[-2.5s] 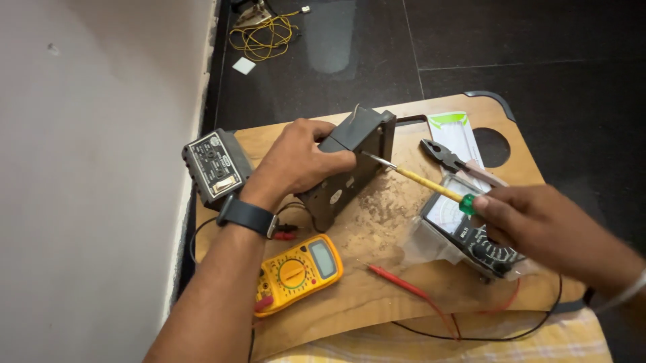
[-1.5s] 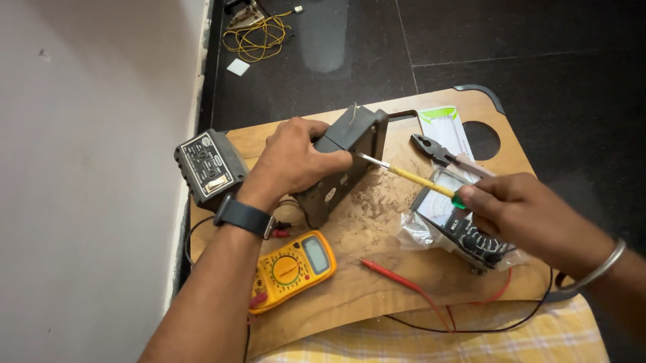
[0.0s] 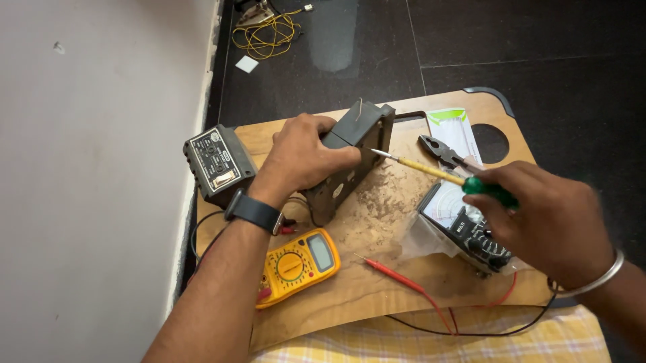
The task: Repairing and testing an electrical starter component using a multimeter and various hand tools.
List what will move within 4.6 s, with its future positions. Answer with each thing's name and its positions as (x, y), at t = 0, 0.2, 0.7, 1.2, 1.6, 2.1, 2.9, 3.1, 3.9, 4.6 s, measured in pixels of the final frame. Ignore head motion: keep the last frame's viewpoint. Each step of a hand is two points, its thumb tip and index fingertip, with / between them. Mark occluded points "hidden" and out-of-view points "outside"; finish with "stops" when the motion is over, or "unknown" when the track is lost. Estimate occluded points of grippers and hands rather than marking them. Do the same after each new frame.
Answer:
green-handled screwdriver with yellow shaft: (451, 178) (451, 173) (447, 178) (449, 190) (453, 175) (446, 194) stops
left hand: (351, 155)/(338, 149) (351, 155)/(338, 149) (353, 153)/(339, 140) (356, 157)/(343, 148) (356, 156)/(340, 149) (357, 158)/(341, 153) (357, 157)/(343, 149) (356, 158)/(342, 150) (360, 150)/(346, 134) (354, 120)/(347, 135)
right hand: (467, 206)/(483, 189) (471, 188)/(485, 182) (462, 203)/(479, 183) (471, 191)/(472, 209) (457, 198)/(475, 180) (459, 191)/(466, 223) (460, 190)/(460, 207) (460, 191)/(461, 208) (462, 192)/(466, 210) (459, 219)/(472, 207)

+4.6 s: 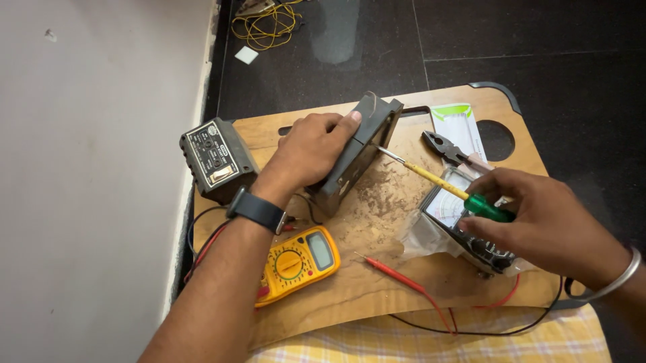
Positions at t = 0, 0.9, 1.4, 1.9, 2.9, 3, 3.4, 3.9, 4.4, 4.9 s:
green-handled screwdriver with yellow shaft: (452, 190) (457, 179) (457, 181) (453, 187) (459, 177) (462, 174) (477, 154) (488, 138) (488, 136) (495, 136)
black starter contactor with exposed terminals: (355, 151) (369, 138) (369, 137) (369, 137) (347, 155) (346, 153) (353, 156) (382, 112) (376, 147) (387, 169)
left hand: (357, 117)/(350, 132) (357, 122)/(355, 103) (354, 124)/(357, 109) (352, 123)/(356, 108) (346, 101)/(327, 114) (345, 100)/(320, 114) (359, 125)/(337, 128) (389, 133)/(367, 122) (400, 181)/(393, 188) (382, 128)/(353, 119)
right hand: (463, 218)/(475, 206) (468, 204)/(479, 177) (464, 207)/(474, 178) (464, 209)/(472, 202) (469, 199)/(488, 187) (473, 197)/(494, 185) (485, 177)/(501, 170) (498, 161)/(512, 157) (498, 161)/(513, 156) (480, 166)/(505, 158)

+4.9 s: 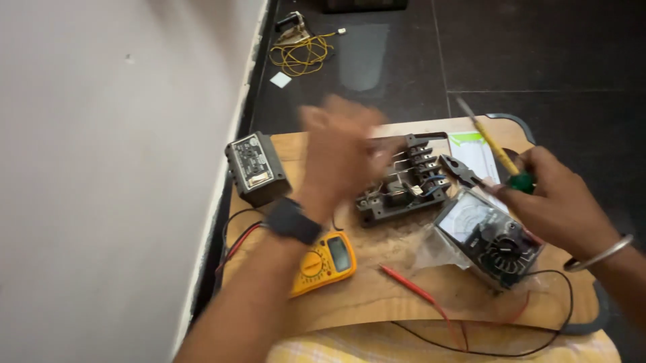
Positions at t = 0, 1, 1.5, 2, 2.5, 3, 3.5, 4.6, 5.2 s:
green-handled screwdriver with yellow shaft: (503, 158) (419, 144) (378, 177) (476, 94) (516, 137) (520, 138) (546, 95) (459, 164) (471, 136)
black starter contactor with exposed terminals: (399, 182) (396, 178) (384, 181) (459, 106) (507, 153) (506, 154) (459, 117) stops
grey auto start unit box with labelled face: (256, 168) (257, 164) (258, 165) (291, 144) (390, 186) (393, 197) (391, 198) (393, 195) (404, 208)
left hand: (396, 144)/(370, 134) (281, 171)/(216, 135) (283, 176)/(224, 134) (313, 173)/(268, 112) (386, 220)/(391, 150) (379, 234)/(385, 161) (373, 236)/(370, 182) (374, 235)/(371, 180) (360, 226)/(408, 177)
right hand: (488, 186)/(512, 180) (399, 178)/(424, 139) (423, 224)/(346, 155) (472, 165)/(479, 66) (500, 189)/(525, 116) (501, 172)/(537, 116) (544, 122)/(560, 112) (471, 184)/(475, 177) (494, 157)/(500, 135)

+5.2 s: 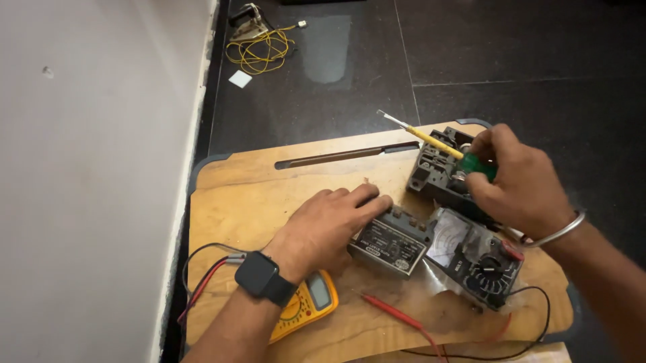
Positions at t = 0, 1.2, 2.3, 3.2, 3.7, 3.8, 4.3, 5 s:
green-handled screwdriver with yellow shaft: (451, 152) (443, 159) (472, 173) (449, 189) (442, 188) (438, 190) hidden hidden
left hand: (340, 258)/(388, 201) (336, 257)/(375, 198) (339, 264)/(369, 201) (339, 270)/(368, 202) (347, 271)/(374, 201) (356, 275)/(379, 200) (359, 269)/(386, 203) (362, 272)/(388, 203)
right hand: (476, 175)/(480, 151) (469, 177)/(471, 155) (529, 117)/(516, 110) (471, 149)/(494, 134) (495, 121)/(469, 164) (530, 105)/(469, 166) (472, 124)/(461, 183) (471, 128)/(488, 167)

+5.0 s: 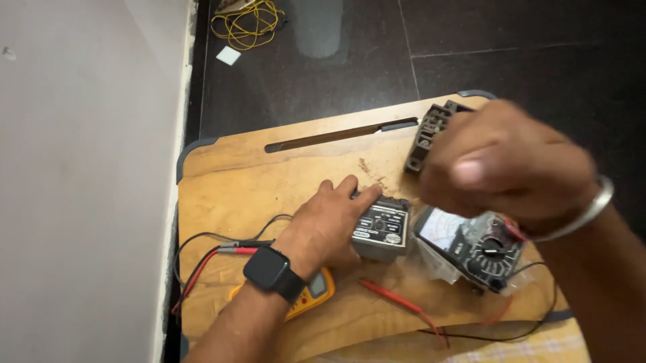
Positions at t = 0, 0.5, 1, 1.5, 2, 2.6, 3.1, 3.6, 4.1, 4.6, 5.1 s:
green-handled screwdriver with yellow shaft: hidden (430, 189) (432, 180) (426, 195) (420, 181) (432, 179) (440, 171) (451, 178) (433, 170) (429, 166) (431, 158)
right hand: (464, 107)/(482, 150) (467, 120)/(493, 160) (476, 66)/(458, 127) (506, 68)/(444, 139) (474, 115)/(432, 109) (520, 101)/(435, 97) (506, 125)/(436, 137) (522, 102)/(453, 147) (526, 97)/(439, 126) (497, 109)/(445, 107) (488, 114)/(448, 108)

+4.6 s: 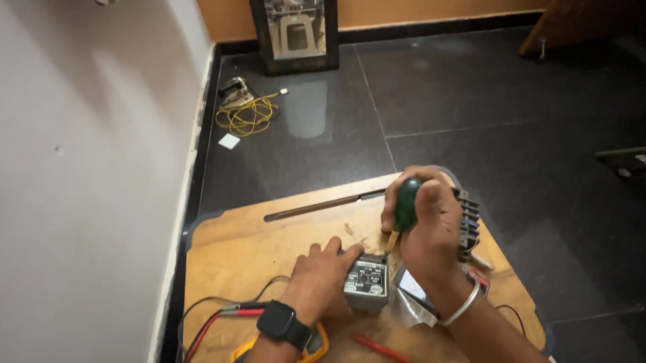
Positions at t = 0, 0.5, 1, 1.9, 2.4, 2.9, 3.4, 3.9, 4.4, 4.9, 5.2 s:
left hand: (346, 316)/(359, 250) (343, 309)/(357, 248) (343, 315)/(358, 251) (347, 324)/(355, 249) (340, 316)/(342, 260) (340, 317)/(342, 260) (397, 280)/(393, 239) (409, 245)/(397, 235) (411, 241)/(400, 232) (413, 248)/(399, 239) (411, 247)/(410, 227)
right hand: (437, 188)/(405, 184) (432, 191)/(407, 185) (422, 188)/(410, 176) (466, 175)/(407, 174) (468, 168)/(426, 179) (458, 176)/(416, 179) (463, 167)/(407, 176) (409, 197)/(397, 163) (406, 219)/(402, 183) (408, 228)/(400, 196) (425, 219)/(407, 185)

